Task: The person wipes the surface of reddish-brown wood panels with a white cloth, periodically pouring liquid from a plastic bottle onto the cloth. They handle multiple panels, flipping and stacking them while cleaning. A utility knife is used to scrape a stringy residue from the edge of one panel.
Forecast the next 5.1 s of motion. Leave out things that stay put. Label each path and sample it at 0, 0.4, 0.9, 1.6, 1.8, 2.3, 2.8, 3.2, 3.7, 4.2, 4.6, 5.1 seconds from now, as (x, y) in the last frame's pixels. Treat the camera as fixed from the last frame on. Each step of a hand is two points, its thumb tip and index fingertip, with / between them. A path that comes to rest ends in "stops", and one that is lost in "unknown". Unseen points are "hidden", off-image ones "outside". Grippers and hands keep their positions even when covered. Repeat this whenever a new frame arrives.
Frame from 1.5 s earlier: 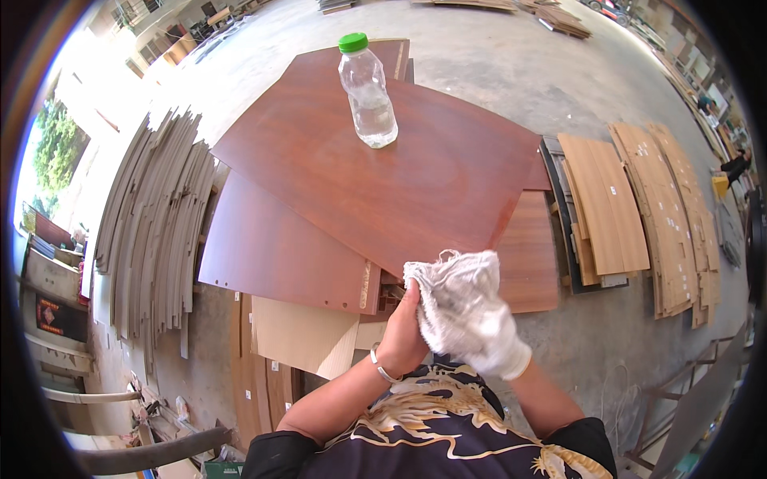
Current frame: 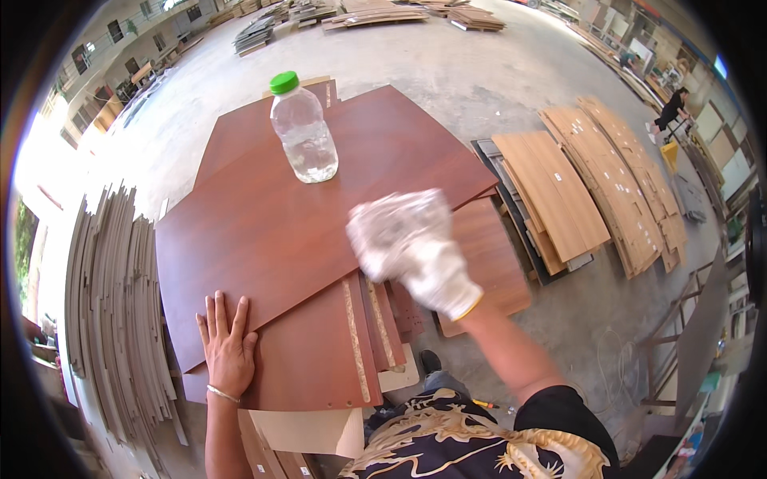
white cloth: (395, 230) (386, 243) (348, 281) (362, 239) (229, 352) (269, 340) (274, 338) (228, 247) (169, 309) (196, 356) (363, 162) (413, 157)
reddish-brown wood panel: (314, 210) (325, 208) (315, 219) (261, 233) (264, 235) (241, 256) (239, 256) (244, 257) (268, 242) (295, 209) (307, 221) (307, 221)
left hand: (252, 336)/(245, 303) (250, 343)/(238, 314) (258, 347)/(247, 316) (196, 364)/(201, 337) (189, 364)/(192, 329) (197, 388)/(192, 336) (224, 384)/(195, 343) (289, 392)/(264, 359) (314, 344)/(282, 311) (316, 347)/(295, 320) (280, 317)/(260, 282) (323, 141)/(305, 122)
right hand: (437, 218)/(424, 200) (398, 277)/(381, 265) (378, 314)/(348, 302) (372, 288)/(329, 267) (260, 371)/(229, 360) (302, 366)/(267, 356) (303, 371)/(266, 353) (256, 280)/(242, 276) (192, 331)/(186, 334) (217, 357)/(199, 367) (402, 137)/(377, 143) (446, 144)/(419, 138)

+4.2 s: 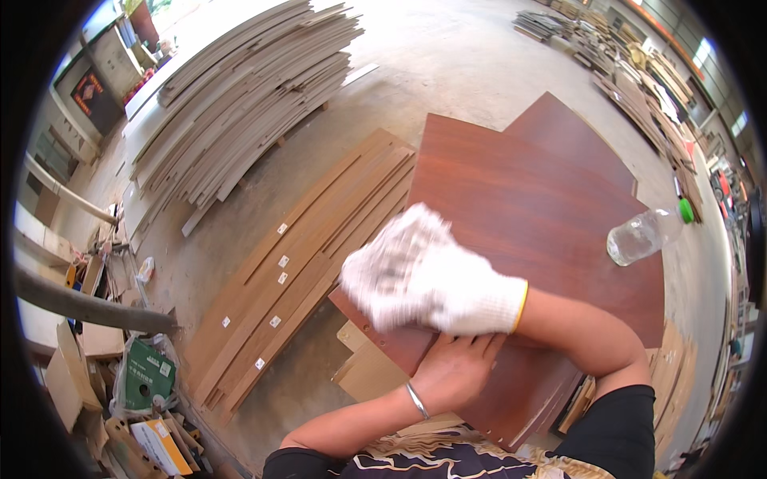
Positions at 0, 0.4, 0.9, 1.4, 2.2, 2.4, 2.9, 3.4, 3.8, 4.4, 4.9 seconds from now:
white cloth: (391, 266) (632, 285) (639, 306) (633, 266) (628, 248) (466, 227) (418, 165) (403, 167) (410, 151) (383, 258) (409, 215)
clear plastic bottle with green cap: (647, 234) (647, 234) (649, 228) (617, 237) (589, 188) stops
reddish-brown wood panel: (539, 228) (524, 237) (524, 237) (524, 237) (524, 237) (543, 234) (531, 230) (523, 228) (525, 227) (531, 226) (542, 227)
left hand: (490, 362)/(498, 327) (504, 320)/(518, 279) (627, 237)/(627, 206) (585, 200)/(598, 205) (548, 270)/(537, 226) (540, 361)/(544, 314) (515, 339)/(534, 307) (517, 341)/(533, 300) (518, 335)/(534, 297) (520, 330)/(532, 292) (519, 331)/(527, 295)
right hand: (419, 293)/(385, 280) (662, 304)/(646, 283) (656, 322)/(649, 297) (655, 275)/(633, 249) (658, 261)/(638, 233) (500, 288)/(480, 273) (415, 193)/(398, 189) (410, 174)/(394, 173) (412, 156)/(404, 163) (417, 272)/(392, 262) (419, 260)/(393, 251)

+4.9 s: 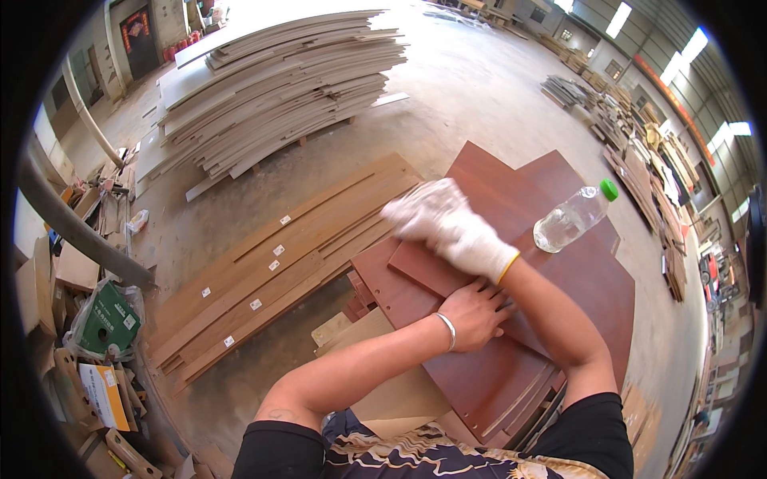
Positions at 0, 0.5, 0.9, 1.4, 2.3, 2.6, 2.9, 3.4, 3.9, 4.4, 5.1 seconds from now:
white cloth: (424, 208) (378, 258) (381, 262) (459, 175) (381, 273) (541, 331) (478, 315) (612, 378) (569, 406) (630, 390) (601, 419)
clear plastic bottle with green cap: (573, 217) (573, 217) (573, 217) (573, 217) (573, 217) (573, 217) (573, 217) (573, 217) (573, 217) (577, 217) (586, 431)
reddish-brown wood panel: (527, 257) (518, 252) (521, 255) (526, 262) (519, 269) (521, 269) (520, 273) (510, 280) (522, 281) (540, 273) (540, 273)
left hand: (497, 334)/(508, 305) (491, 326)/(509, 296) (490, 330)/(503, 306) (504, 333)/(514, 307) (369, 232)/(394, 233) (383, 239)/(398, 238) (383, 251)/(384, 230) (354, 245)/(358, 210) (386, 244)/(390, 189) (554, 218)/(541, 192) (559, 430)/(563, 398)
right hand: (424, 248)/(404, 236) (407, 286)/(378, 268) (407, 294)/(375, 281) (448, 199)/(432, 190) (385, 315)/(372, 284) (538, 363)/(535, 337) (474, 349)/(474, 315) (594, 392)/(605, 380) (589, 418)/(582, 404) (637, 413)/(635, 393) (603, 431)/(618, 409)

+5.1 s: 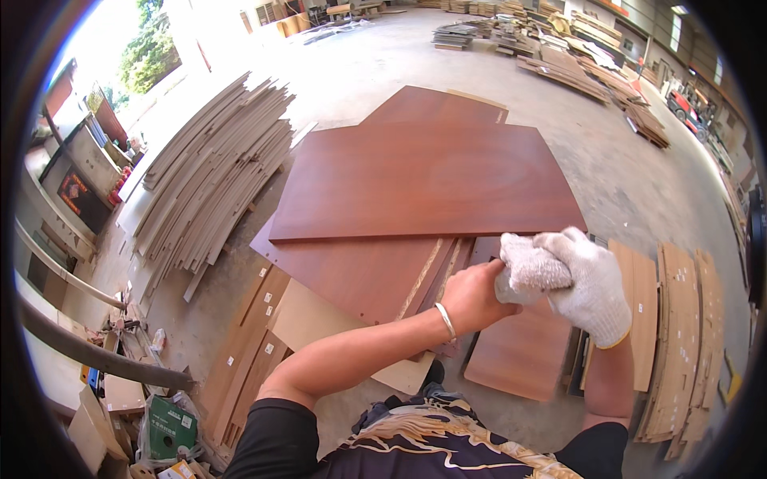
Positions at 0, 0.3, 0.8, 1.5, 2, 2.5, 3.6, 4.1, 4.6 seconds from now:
white cloth: (532, 266) (567, 378) (548, 429) (571, 425) (550, 463) outside (518, 454) stops
clear plastic bottle with green cap: (509, 285) (529, 394) (525, 441) (568, 433) (549, 457) (525, 474) (499, 445) (501, 446) (499, 440)
reddish-brown wood panel: (425, 180) (435, 177) (462, 212) (585, 253) (579, 343) (538, 371) (523, 345) (522, 331) (527, 315)
left hand: (517, 308)/(503, 274) (496, 261)/(504, 216) (469, 274)/(485, 246) (604, 302)/(614, 288) (600, 336)/(605, 326) (535, 365)/(539, 363) (513, 355)/(521, 341) (501, 365)/(513, 357) (508, 341)/(519, 332)
right hand: (551, 279)/(545, 244) (566, 391)/(574, 372) (549, 434)/(555, 429) (572, 434)/(577, 428) (544, 470)/(553, 467) outside (515, 456)/(520, 454) stops

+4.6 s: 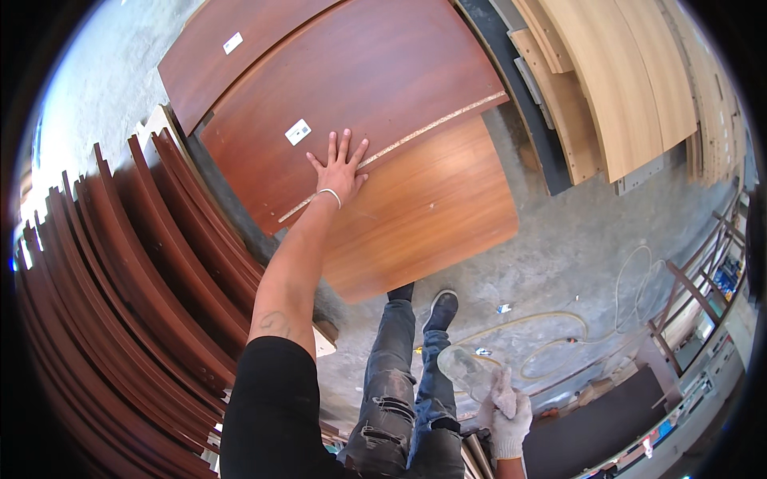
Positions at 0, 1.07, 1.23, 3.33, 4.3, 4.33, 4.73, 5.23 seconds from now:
white cloth: (503, 393) (462, 470) outside hidden hidden hidden hidden hidden
clear plastic bottle with green cap: (467, 372) (433, 470) outside hidden hidden hidden hidden hidden
reddish-brown wood panel: (348, 102) (243, 166) stops
reddish-brown wood panel: hidden hidden hidden (127, 404) (111, 362) stops
left hand: (363, 176)/(366, 141) (406, 419)/(398, 394) (399, 467)/(366, 448) outside unknown
right hand: (497, 403)/(508, 392) (477, 475)/(478, 473) outside unknown

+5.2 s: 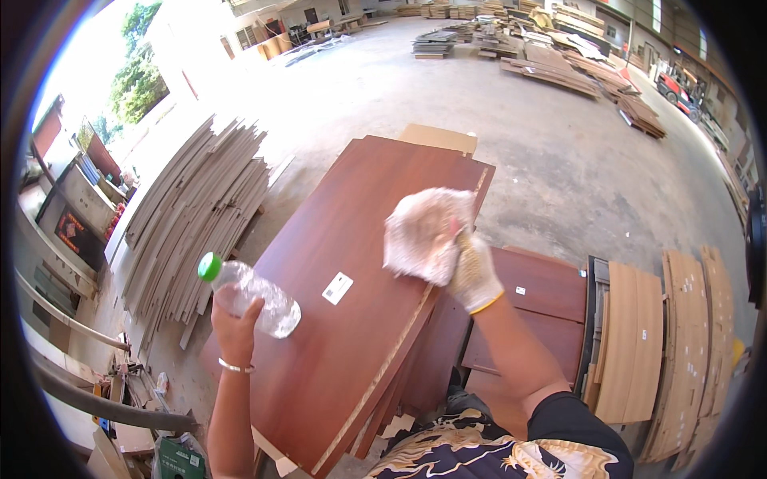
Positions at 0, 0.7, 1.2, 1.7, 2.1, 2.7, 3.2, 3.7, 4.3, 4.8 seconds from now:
white cloth: (427, 232) (374, 138) (455, 158) (265, 254) (273, 240) (251, 278) (257, 268) (213, 346) (221, 394) (285, 230)
clear plastic bottle with green cap: (252, 297) (259, 339) (269, 351) (264, 345) (277, 334) (259, 446) (280, 436) (291, 427) (286, 421) (284, 415)
left hand: (262, 300)/(236, 284) (288, 341)/(264, 324) (304, 344)/(274, 330) (295, 344)/(267, 327) (306, 338)/(275, 324) (283, 440)/(252, 429) (292, 428)/(264, 419) (307, 427)/(268, 413) (302, 424)/(269, 412) (305, 420)/(273, 410)
right hand: (454, 220)/(434, 217) (379, 147)/(376, 136) (470, 176)/(452, 167) (274, 264)/(265, 270) (276, 252)/(268, 256) (254, 288)/(240, 293) (264, 281)/(253, 286) (224, 350)/(210, 351) (240, 395)/(224, 410) (284, 241)/(269, 240)

